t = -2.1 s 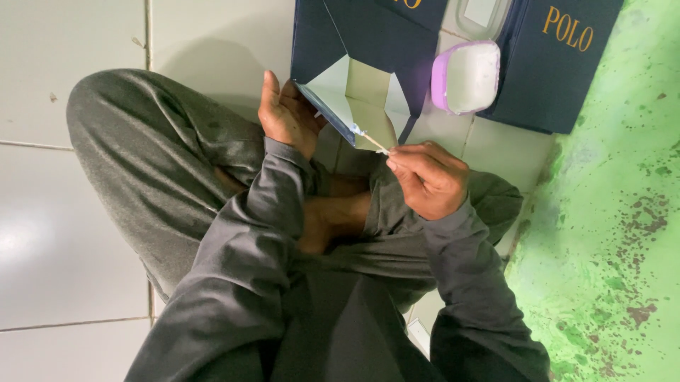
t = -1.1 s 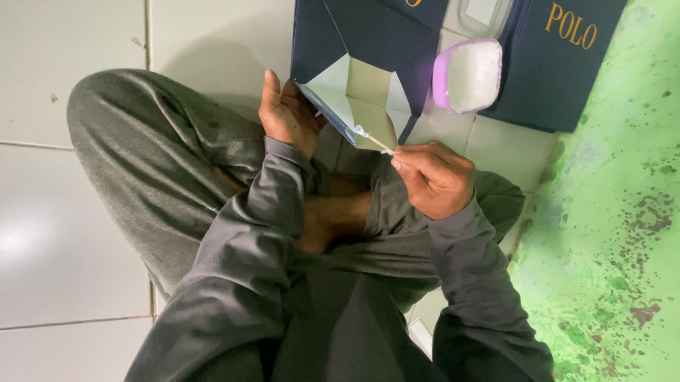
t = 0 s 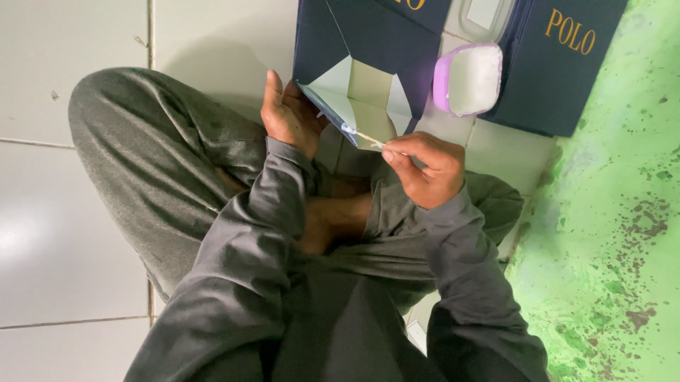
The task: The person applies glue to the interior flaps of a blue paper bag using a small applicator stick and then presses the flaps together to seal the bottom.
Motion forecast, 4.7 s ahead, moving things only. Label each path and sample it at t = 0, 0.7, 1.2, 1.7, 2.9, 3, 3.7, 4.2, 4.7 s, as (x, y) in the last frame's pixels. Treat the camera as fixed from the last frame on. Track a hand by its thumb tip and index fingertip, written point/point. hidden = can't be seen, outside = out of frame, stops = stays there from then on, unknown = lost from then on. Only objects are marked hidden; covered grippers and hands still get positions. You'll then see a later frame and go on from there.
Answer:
navy blue paper bag with open bottom flaps: (365, 55) (366, 53) (367, 54) (368, 54) (372, 57) (369, 54) (365, 48) (371, 40) (376, 37)
small glue applicator stick: (367, 138) (349, 127) (342, 108) (369, 153) (452, 168) (460, 164) (449, 136) (447, 134) (433, 130)
left hand: (272, 74)/(318, 67) (271, 73)/(317, 67) (266, 75)/(316, 68) (265, 74)/(315, 67) (359, 128)/(369, 136) (372, 134)/(372, 144) (368, 132)/(371, 126) (370, 135)/(372, 120) (368, 131)/(371, 114)
right hand: (388, 152)/(387, 147) (369, 138)/(367, 139) (361, 116)/(357, 119) (391, 159)/(386, 164) (468, 189)/(470, 189) (479, 183)/(480, 186) (472, 146)/(473, 149) (462, 149)/(464, 149) (442, 145)/(448, 138)

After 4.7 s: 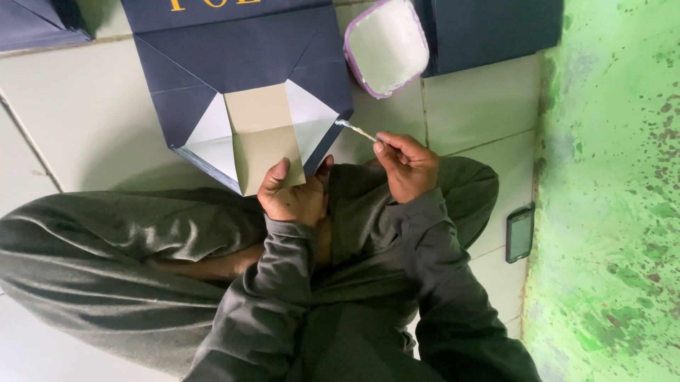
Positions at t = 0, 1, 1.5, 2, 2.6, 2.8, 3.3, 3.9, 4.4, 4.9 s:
navy blue paper bag with open bottom flaps: (250, 69) (249, 78) (247, 80) stops
small glue applicator stick: (360, 132) (359, 137) (356, 134) (353, 138) (359, 137) (357, 133) (347, 153) (335, 162) (347, 159) (346, 147)
right hand: (374, 144)/(381, 133) (378, 152)/(375, 144) (379, 147)/(369, 141) (377, 151)/(362, 147) (386, 148)/(372, 143) (382, 145)/(368, 140) (370, 168)/(355, 166) (362, 172)/(345, 169) (372, 166)/(359, 164) (372, 158)/(360, 154)

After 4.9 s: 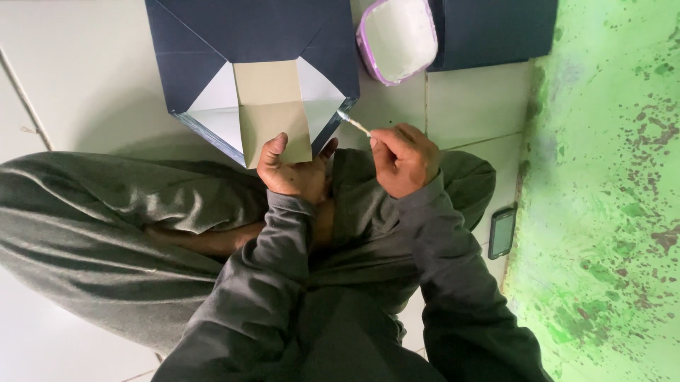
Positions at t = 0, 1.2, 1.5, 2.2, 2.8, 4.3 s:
small glue applicator stick: (357, 124) (344, 144) (346, 142) (332, 153) (334, 156) (344, 148)
right hand: (381, 137)/(370, 132) (364, 152)/(358, 148) (366, 150)/(361, 147) (353, 165)/(346, 161) (353, 164)/(346, 158) (359, 161)/(353, 156)

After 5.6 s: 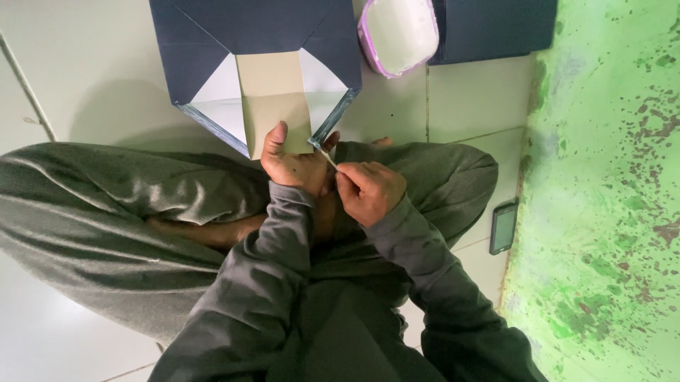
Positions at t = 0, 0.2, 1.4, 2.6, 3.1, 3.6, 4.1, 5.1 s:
small glue applicator stick: (326, 156) (325, 156) (328, 147) (326, 151) (338, 128) (324, 143) (325, 155) (326, 151)
right hand: (339, 171)/(336, 166) (338, 170)/(336, 169) (341, 163)/(336, 159) (343, 166)/(332, 153) (358, 142)/(343, 135) (345, 158)/(329, 149) (344, 170)/(329, 159) (343, 166)/(331, 153)

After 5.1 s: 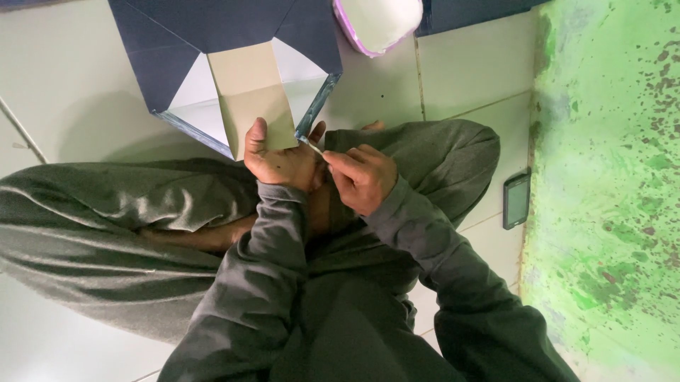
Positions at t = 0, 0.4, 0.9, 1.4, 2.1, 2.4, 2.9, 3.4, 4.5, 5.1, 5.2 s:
navy blue paper bag with open bottom flaps: (236, 42) (236, 39) (238, 36) (237, 23) (236, 14) (237, 15) (236, 18) (235, 19) (227, 9) (231, 5) (233, 7)
small glue applicator stick: (314, 147) (326, 116) (336, 105) (332, 111) (341, 88) (343, 91) (329, 118) (330, 132) (405, 9) (384, 16) (386, 17)
left hand: (261, 125)/(273, 107) (260, 123)/(268, 107) (260, 124)/(270, 107) (257, 121)/(268, 107) (258, 120)/(272, 104) (259, 122)/(275, 107) (256, 123)/(272, 107) (259, 121)/(274, 107) (140, 132)/(180, 92) (167, 124)/(196, 92) (168, 124)/(196, 91)
right hand: (334, 161)/(319, 149) (340, 135)/(331, 119) (354, 125)/(342, 111) (355, 129)/(339, 116) (362, 113)/(344, 98) (364, 115)/(346, 99) (347, 138)/(337, 125) (343, 153)/(341, 141) (429, 21)/(420, 25) (412, 27)/(403, 28) (414, 29)/(404, 29)

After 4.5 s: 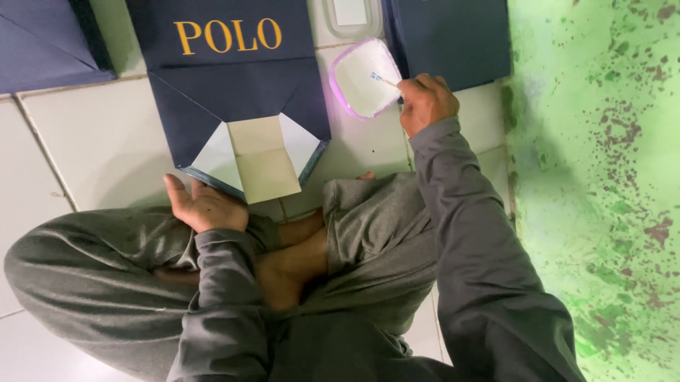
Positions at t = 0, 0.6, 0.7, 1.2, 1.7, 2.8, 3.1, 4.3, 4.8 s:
navy blue paper bag with open bottom flaps: (244, 85) (248, 82) (249, 83) (247, 87) (247, 90) (253, 97) (253, 101) (253, 113) (252, 115)
small glue applicator stick: (388, 82) (372, 86) (373, 87) (400, 89) (371, 103) (379, 139) (351, 184) (334, 198) (320, 199)
left hand: (165, 180)/(201, 148) (188, 174)/(214, 147) (188, 173)/(214, 147) (193, 171)/(222, 148) (193, 173)/(219, 149) (231, 170)/(239, 151) (253, 178)/(246, 158) (167, 159)/(220, 131) (166, 152)/(220, 127)
right hand: (408, 91)/(401, 93) (395, 94)/(387, 95) (397, 95)/(388, 96) (420, 95)/(413, 92) (391, 107)/(384, 104) (394, 150)/(392, 142) (366, 194)/(366, 184) (355, 208)/(348, 197) (339, 211)/(333, 200)

